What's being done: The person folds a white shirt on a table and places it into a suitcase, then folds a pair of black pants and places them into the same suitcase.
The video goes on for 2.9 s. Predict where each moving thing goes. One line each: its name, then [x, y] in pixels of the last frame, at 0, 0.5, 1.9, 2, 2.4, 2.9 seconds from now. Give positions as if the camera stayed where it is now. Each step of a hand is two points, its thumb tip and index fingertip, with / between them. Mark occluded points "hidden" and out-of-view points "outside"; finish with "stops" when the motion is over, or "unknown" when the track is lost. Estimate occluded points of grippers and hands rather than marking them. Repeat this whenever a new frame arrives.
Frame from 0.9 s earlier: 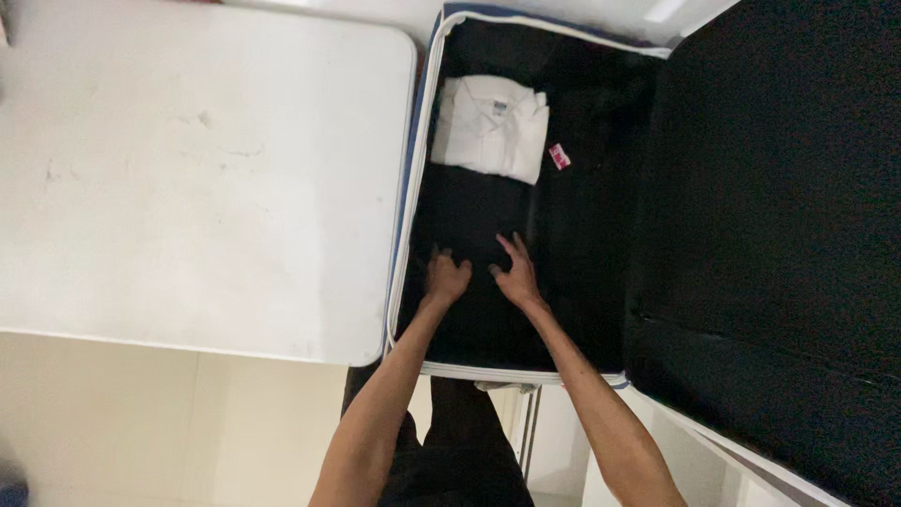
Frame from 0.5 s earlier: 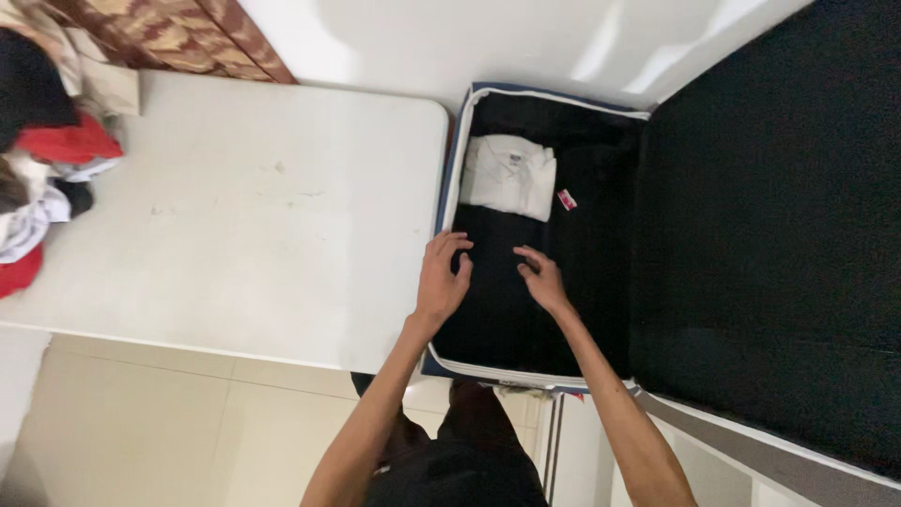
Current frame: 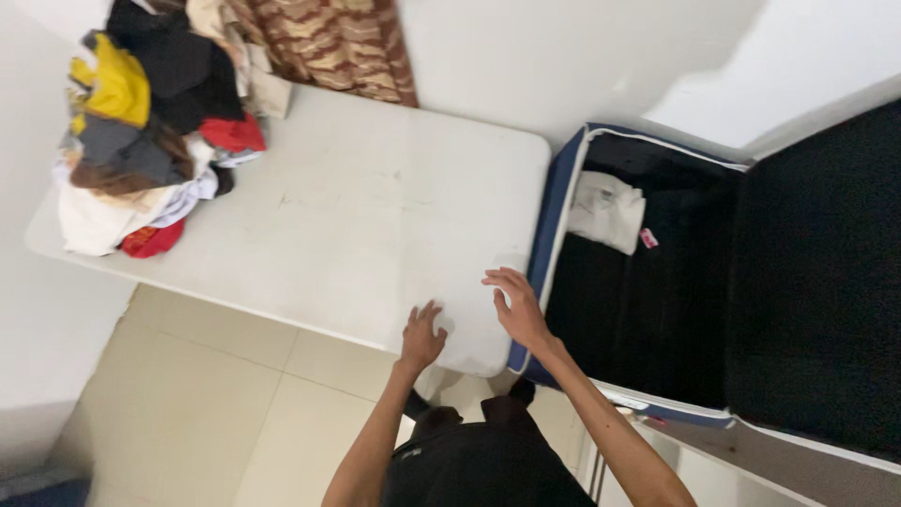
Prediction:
left hand: [443, 329]/[440, 306] [420, 366]/[416, 336] [322, 307]/[315, 283] [304, 292]/[296, 271] [174, 200]/[165, 182] [168, 186]/[158, 178]
right hand: [498, 293]/[487, 282] [445, 343]/[435, 328] [398, 281]/[398, 255] [382, 276]/[384, 251] [335, 268]/[337, 247] [311, 253]/[316, 236]

